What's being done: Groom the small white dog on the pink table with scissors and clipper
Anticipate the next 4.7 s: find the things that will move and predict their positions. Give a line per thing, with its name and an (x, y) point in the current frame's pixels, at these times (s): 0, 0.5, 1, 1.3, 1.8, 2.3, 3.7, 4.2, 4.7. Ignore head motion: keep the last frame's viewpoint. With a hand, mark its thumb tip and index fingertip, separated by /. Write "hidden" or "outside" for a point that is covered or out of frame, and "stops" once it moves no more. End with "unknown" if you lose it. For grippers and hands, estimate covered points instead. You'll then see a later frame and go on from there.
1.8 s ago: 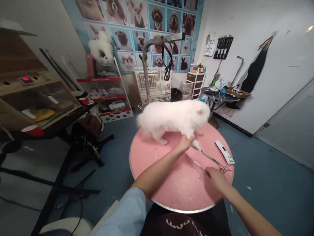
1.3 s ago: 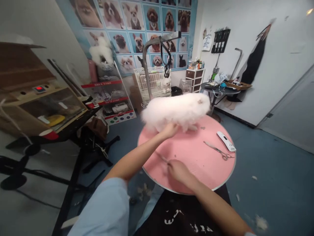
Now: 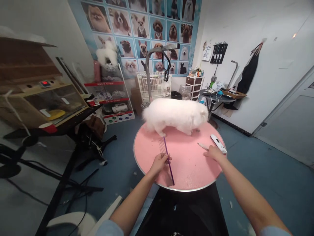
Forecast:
white electric clipper: (218, 144) (218, 144) (218, 144) (218, 144) (218, 144) (218, 144) (218, 144) (218, 144) (212, 140)
purple grooming comb: (168, 161) (176, 154) (197, 171) (221, 200) (254, 224) hidden hidden hidden (247, 180)
metal grooming scissors: (206, 149) (203, 167) (230, 193) (242, 195) outside outside hidden hidden (268, 194)
left hand: (171, 154)/(169, 158) (176, 140)/(178, 145) (202, 169)/(200, 171) (226, 198)/(220, 193) (269, 231)/(258, 223) (234, 235)/(222, 231) (205, 167)/(202, 152) (211, 172)/(209, 156) (214, 147)/(206, 138)
right hand: (202, 155)/(205, 155) (199, 165)/(198, 175) (222, 195)/(219, 187) (238, 213)/(243, 207) outside outside unknown

